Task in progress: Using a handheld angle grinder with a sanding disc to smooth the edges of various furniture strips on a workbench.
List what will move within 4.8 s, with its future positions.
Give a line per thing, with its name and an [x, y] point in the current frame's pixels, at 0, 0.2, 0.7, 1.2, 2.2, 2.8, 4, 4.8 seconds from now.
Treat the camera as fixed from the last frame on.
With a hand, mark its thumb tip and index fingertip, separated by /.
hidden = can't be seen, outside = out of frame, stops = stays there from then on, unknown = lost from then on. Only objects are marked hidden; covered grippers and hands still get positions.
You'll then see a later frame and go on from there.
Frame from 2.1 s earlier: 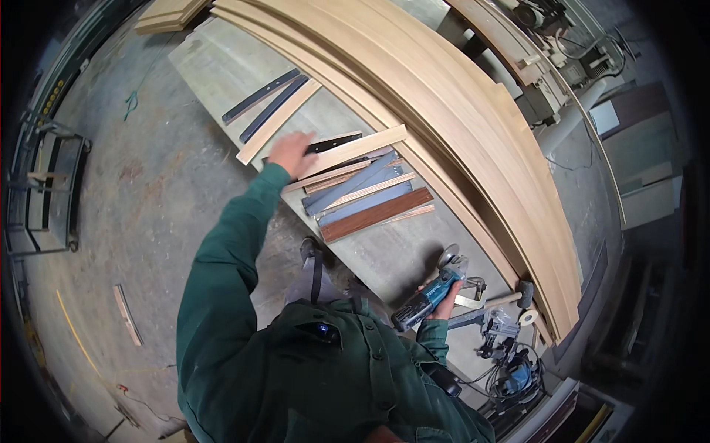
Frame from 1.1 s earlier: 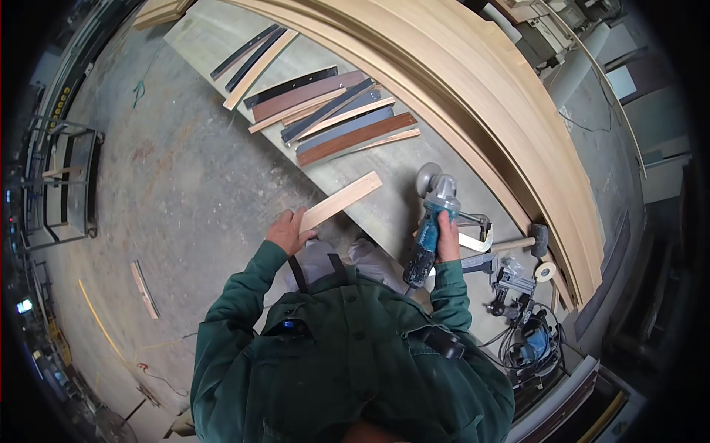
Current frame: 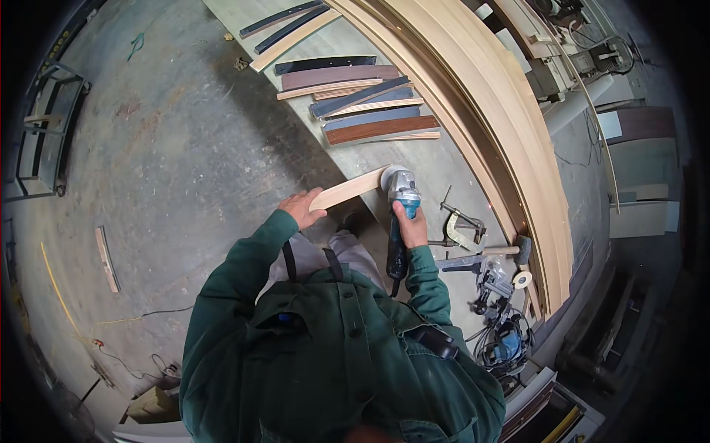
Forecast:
teal angle grinder: [402, 216] [400, 216] [405, 219] [400, 214] [412, 215] [422, 220] [424, 224] [416, 214]
right hand: [396, 205]/[404, 203] [392, 204]/[402, 202] [398, 206]/[406, 206] [394, 203]/[403, 204] [405, 198]/[410, 200] [426, 205]/[425, 208] [422, 211]/[425, 213] [413, 201]/[418, 203]

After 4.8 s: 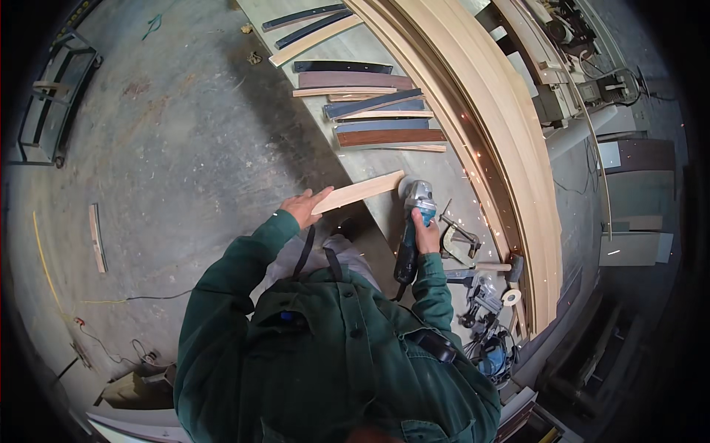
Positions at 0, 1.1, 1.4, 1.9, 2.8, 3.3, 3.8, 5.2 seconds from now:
teal angle grinder: [415, 224] [419, 224] [409, 221] [409, 219] [435, 236] [431, 244] [442, 233] [406, 222]
light wood strip with green edge: [355, 193] [356, 193] [352, 193] [351, 194] [322, 76] [322, 32] stops
glossy black strip with screws: [343, 66] [343, 66] [343, 66] [343, 66] [343, 66] [347, 71] [366, 151] [359, 191]
left hand: [317, 217]/[331, 187] [319, 216]/[333, 186] [318, 215]/[332, 185] [317, 216]/[330, 186] [293, 120]/[282, 93] [323, 73]/[321, 64] [345, 172]/[342, 172] [345, 200]/[337, 203]
right hand: [414, 210]/[418, 213] [418, 207]/[421, 210] [409, 206]/[413, 208] [409, 205]/[413, 208] [463, 226]/[440, 220] [459, 240]/[440, 233] [463, 227]/[442, 221] [401, 212]/[407, 213]

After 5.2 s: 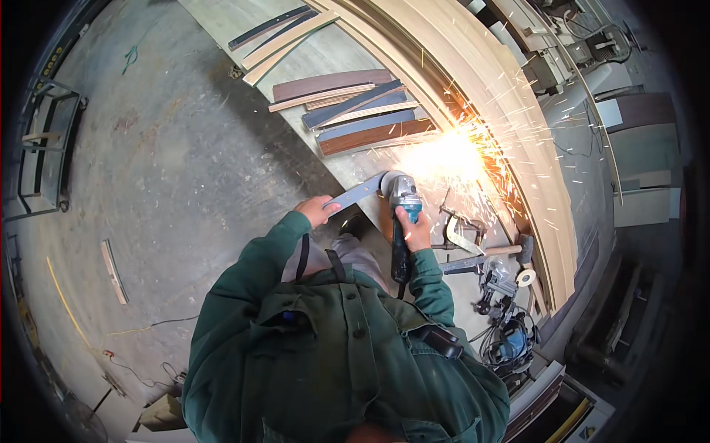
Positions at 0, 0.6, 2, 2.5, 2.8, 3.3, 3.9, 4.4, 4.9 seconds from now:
teal angle grinder: [405, 218] [408, 219] [426, 224] [434, 242] [427, 235] [413, 228] [413, 223] [417, 226] [422, 227]
glossy black strip with screws: [353, 194] [353, 194] [352, 189] [365, 180] [362, 185] [358, 193] stops
left hand: [340, 205]/[334, 209] [339, 205]/[334, 205] [334, 202]/[332, 205] [384, 203]/[386, 190] [339, 199]/[345, 178] [337, 210]/[347, 188] stops
right hand: [398, 209]/[405, 209] [404, 208]/[411, 208] [426, 206]/[428, 208] [439, 229]/[438, 231] [427, 222]/[430, 223] [406, 218]/[415, 214] [408, 212]/[415, 211] [414, 212]/[420, 215] [421, 212]/[425, 215]

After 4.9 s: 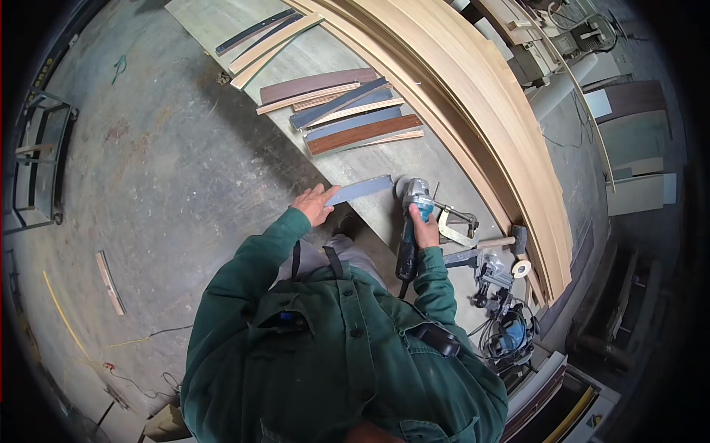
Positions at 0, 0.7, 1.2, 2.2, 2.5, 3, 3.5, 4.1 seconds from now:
teal angle grinder: [414, 221] [434, 225] [425, 206] [410, 199] [404, 196] [407, 187] [411, 179] [404, 183]
glossy black strip with screws: [351, 192] [304, 114] [270, 35] [276, 36] stops
left hand: [331, 209]/[338, 187] [289, 146]/[284, 125] [299, 40]/[304, 23] [463, 229]/[459, 217] [280, 224]/[279, 207] [263, 234]/[260, 232] [246, 203]/[244, 182] [300, 123]/[305, 103]
right hand: [412, 206]/[416, 210] [438, 222]/[426, 217] [408, 201]/[434, 200] [404, 198]/[425, 180] [388, 216]/[358, 212] [337, 235]/[310, 223] [387, 206]/[397, 205] [392, 191]/[420, 184]

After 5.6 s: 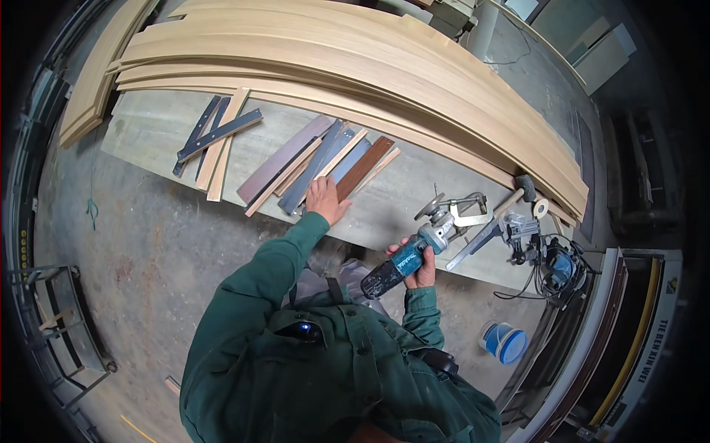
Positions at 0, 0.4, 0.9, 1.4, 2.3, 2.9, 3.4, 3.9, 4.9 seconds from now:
teal angle grinder: [408, 257] [438, 246] [406, 248] [406, 247] [406, 239] [406, 240] [412, 241] [434, 262] [420, 253]
glossy reddish-brown strip: [357, 174] [362, 208] [350, 231] [351, 230] [348, 229] [348, 229] [347, 229] [316, 228] [356, 224]
left hand: [348, 199]/[332, 178] [340, 240]/[330, 215] [333, 263]/[334, 231] [332, 261]/[336, 228] [330, 259]/[334, 226] [331, 257]/[335, 226] [328, 259]/[328, 224] [338, 224]/[335, 222] [342, 242]/[352, 224]
right hand: [431, 247]/[410, 238] [432, 242]/[433, 238] [396, 241]/[411, 232] [395, 240]/[410, 230] [396, 230]/[411, 222] [396, 229]/[410, 222] [405, 230]/[416, 226] [436, 247]/[443, 244] [412, 245]/[426, 237]

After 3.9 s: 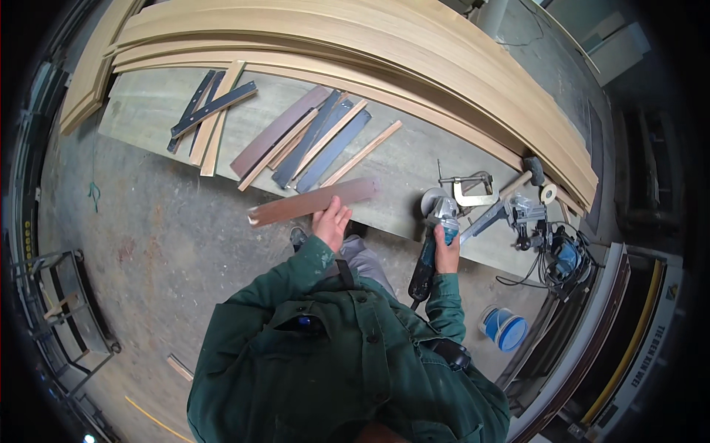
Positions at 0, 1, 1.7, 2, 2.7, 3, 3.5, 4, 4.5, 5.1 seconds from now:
teal angle grinder: [435, 241] [421, 232] [421, 228] [428, 226] [426, 225] [423, 223] [436, 230] [428, 243] [421, 230] [407, 228]
glossy reddish-brown strip: [312, 203] [353, 199] [351, 200] [352, 200] [352, 201] [349, 200] [286, 163] [238, 116] stops
narrow dark grey strip: [307, 137] [307, 137] [307, 137] [307, 137] [307, 137] [307, 137] [307, 137] [307, 130] [354, 203] [351, 207]
left hand: [334, 198]/[332, 196] [339, 217]/[350, 199] [340, 218]/[352, 200] [340, 218]/[351, 200] [342, 217]/[353, 199] [339, 216]/[351, 199] [275, 190]/[272, 170] [308, 151]/[300, 135] [335, 224]/[341, 203] [337, 225]/[344, 203]
right hand: [438, 226]/[446, 222] [413, 222]/[428, 214] [412, 220]/[427, 213] [422, 215]/[433, 210] [419, 211]/[432, 209] [417, 213]/[428, 209] [447, 210]/[447, 208] [444, 223]/[439, 220] [419, 217]/[428, 212] [396, 222]/[412, 211]

